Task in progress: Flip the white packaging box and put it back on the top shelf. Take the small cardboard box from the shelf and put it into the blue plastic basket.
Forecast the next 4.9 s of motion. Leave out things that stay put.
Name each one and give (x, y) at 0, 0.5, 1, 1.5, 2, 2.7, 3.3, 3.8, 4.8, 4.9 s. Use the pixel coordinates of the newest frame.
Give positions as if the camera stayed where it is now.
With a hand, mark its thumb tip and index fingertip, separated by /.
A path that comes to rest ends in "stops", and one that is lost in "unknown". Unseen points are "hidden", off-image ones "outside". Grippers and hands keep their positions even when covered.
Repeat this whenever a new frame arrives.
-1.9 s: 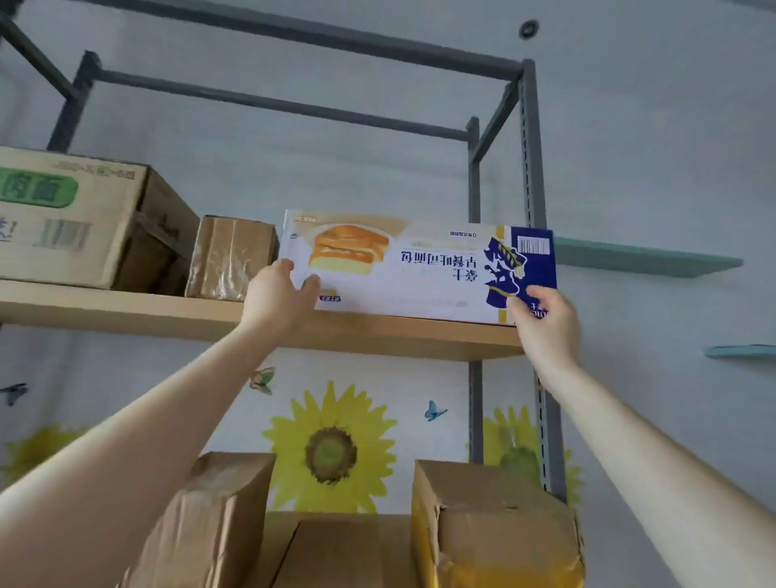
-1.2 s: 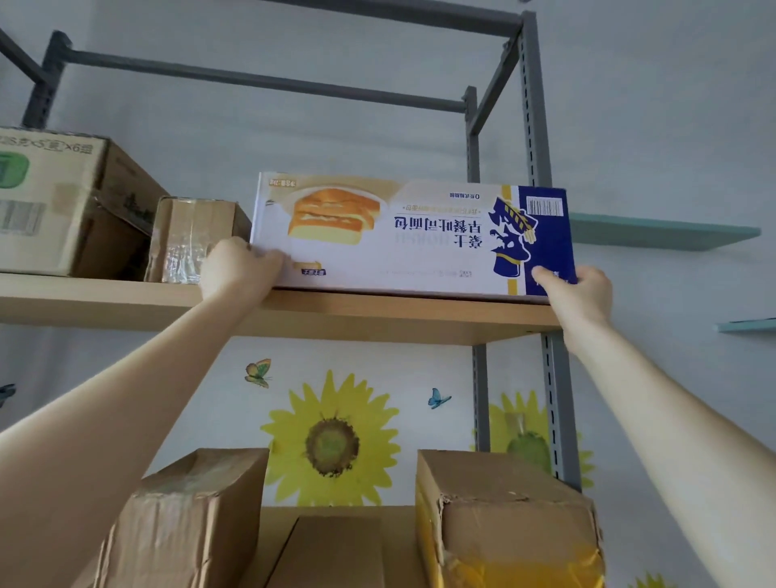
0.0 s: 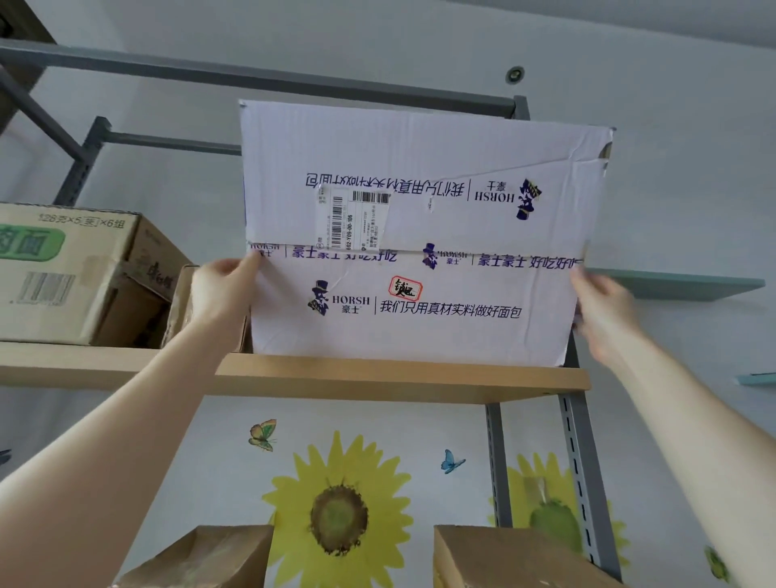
white and blue toast bread carton: (418, 236) (417, 221) (418, 251) (420, 289) (426, 306) stops
small glossy taped cardboard box: (182, 303) (182, 303) (182, 303) (182, 303) (182, 303) (182, 303) (61, 304) outside outside outside
left hand: (256, 249)/(258, 261) (251, 238)/(259, 247) (238, 270)/(242, 267) (277, 275)/(263, 255) (323, 325)/(287, 292) (205, 306)/(184, 300) (187, 291)/(198, 298) (101, 343)/(121, 292) outside outside
right hand: (569, 262)/(562, 271) (589, 251)/(571, 273) (589, 287)/(581, 289) (560, 299)/(556, 281) (562, 318)/(578, 293) (374, 327)/(373, 309) (218, 283)/(251, 296) (139, 252)/(198, 299) outside outside

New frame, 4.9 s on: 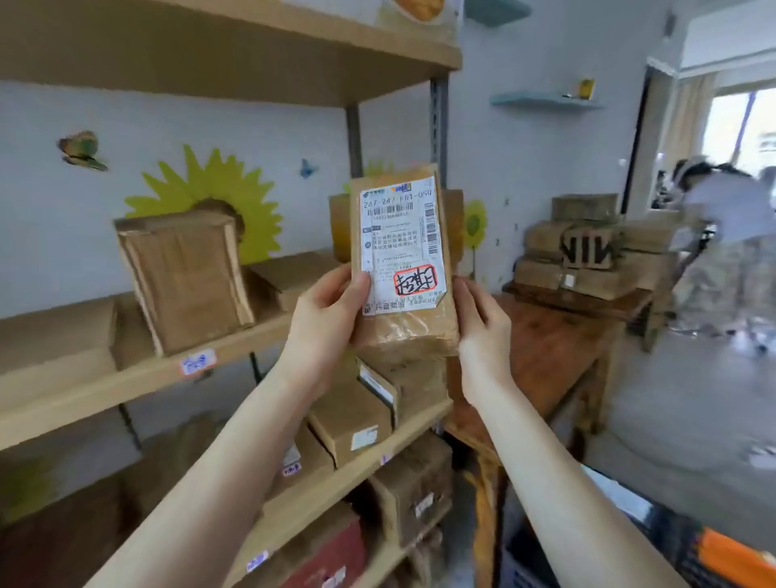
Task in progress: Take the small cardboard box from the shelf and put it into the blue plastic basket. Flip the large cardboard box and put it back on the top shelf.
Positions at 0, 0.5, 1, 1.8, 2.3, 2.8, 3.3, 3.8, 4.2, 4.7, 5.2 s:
small glossy taped cardboard box: (403, 261) outside outside outside outside outside hidden hidden hidden hidden hidden
left hand: (364, 267)/(379, 260) outside outside outside outside outside (460, 537)/(477, 559) outside outside unknown
right hand: (452, 280)/(436, 277) outside outside outside outside outside (521, 440)/(509, 444) (174, 327)/(162, 325) outside outside outside

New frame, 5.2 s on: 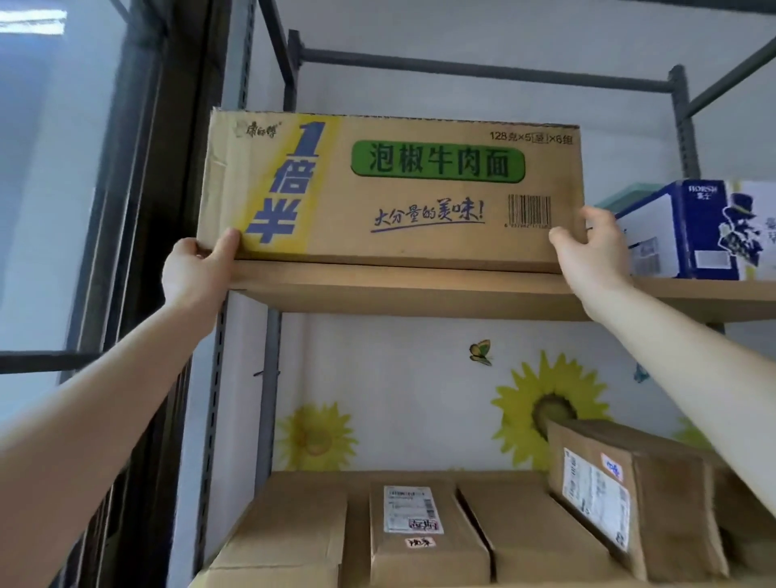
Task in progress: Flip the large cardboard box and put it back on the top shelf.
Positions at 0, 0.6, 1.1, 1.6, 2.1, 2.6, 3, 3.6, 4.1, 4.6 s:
large noodle carton with green and yellow print: (394, 192) (444, 137) (464, 196) (458, 220) (463, 220) (487, 198) (427, 150) (411, 186) (386, 203) (397, 253)
left hand: (231, 227)/(220, 246) (163, 212)/(141, 252) (60, 427)/(129, 408) (11, 570)/(119, 500) outside/(104, 491) (84, 241)/outside (163, 235)/(118, 192) (221, 230)/(216, 228) (228, 247)/(205, 244) (225, 278)/(225, 269)
right hand: (557, 223)/(582, 203) (684, 234)/(753, 171) outside/(721, 360) outside/(775, 469) outside/(774, 469) outside (649, 214)/(680, 176) (608, 220)/(625, 198) (538, 247)/(570, 226) (530, 287)/(558, 265)

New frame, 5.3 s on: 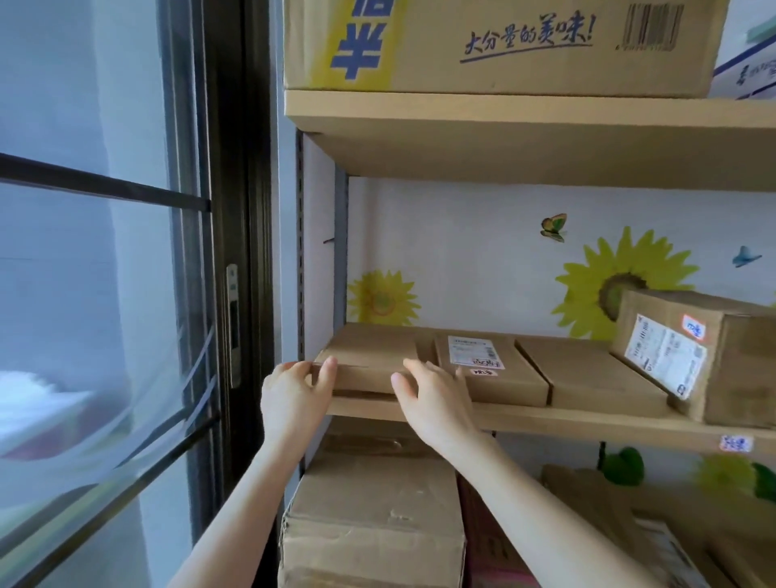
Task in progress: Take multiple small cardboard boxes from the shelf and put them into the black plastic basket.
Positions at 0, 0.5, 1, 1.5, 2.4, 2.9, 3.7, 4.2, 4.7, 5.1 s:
flat cardboard box with plain shipping label: (367, 356) (425, 298) (421, 324) (368, 358) (341, 357) stops
flat cardboard box with label and two red stickers: (491, 367) (491, 367) (491, 367) (491, 367) (491, 367) (490, 365) (525, 298) (557, 347) outside hidden
left hand: (327, 354)/(323, 371) (424, 381)/(425, 329) (365, 357)/(358, 342) (321, 350)/(314, 347) (384, 345)/(381, 338) (454, 357)/(433, 377) (464, 357)/(446, 337) (484, 382)/(472, 387) outside unknown
right hand: (396, 368)/(402, 355) (426, 307)/(422, 310) (461, 333)/(453, 331) (404, 347)/(405, 337) (486, 325)/(481, 346) (525, 367)/(524, 379) (555, 370)/(563, 332) (587, 388)/(598, 358) outside unknown

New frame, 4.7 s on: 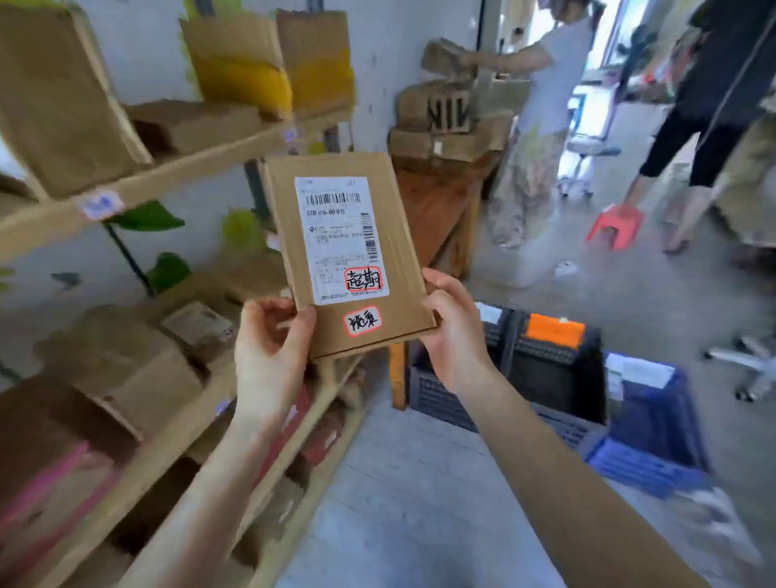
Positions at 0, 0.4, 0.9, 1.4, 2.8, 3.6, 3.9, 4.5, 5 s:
flat cardboard box with label and two red stickers: (349, 252) (581, 297) (577, 339) (534, 374) hidden hidden hidden hidden hidden
left hand: (308, 302)/(296, 308) (560, 314)/(551, 301) (559, 331)/(561, 337) (522, 378)/(519, 384) (409, 260)/(421, 265) outside outside outside outside
right hand: (419, 306)/(412, 279) (627, 322)/(624, 306) (602, 342)/(600, 343) (552, 377)/(549, 377) (435, 219)/(435, 224) (9, 163)/outside outside outside outside

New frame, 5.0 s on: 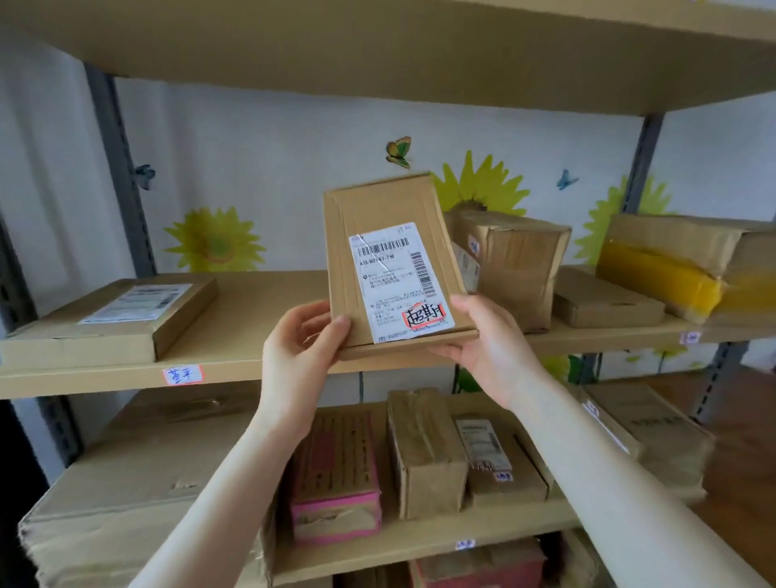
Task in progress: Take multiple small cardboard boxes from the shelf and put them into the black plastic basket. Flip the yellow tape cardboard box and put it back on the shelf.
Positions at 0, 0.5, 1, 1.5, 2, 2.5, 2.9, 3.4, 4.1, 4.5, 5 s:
flat cardboard box with label and one red sticker: (394, 264) outside outside outside outside outside outside hidden hidden hidden hidden
worn boxy cardboard parcel with side label: (509, 264) (509, 264) (509, 264) (509, 264) (509, 264) (509, 264) (509, 264) (509, 264) (509, 264) (515, 277) (483, 240)
left hand: (339, 314)/(337, 304) (692, 484)/(704, 470) outside outside outside outside outside outside (583, 416)/(568, 416) (499, 286)/(510, 303) (465, 254)/(472, 258)
right hand: (444, 297)/(430, 283) outside outside outside outside outside outside outside (710, 406)/(685, 391) (592, 200)/(570, 235) (556, 248)/(538, 235)

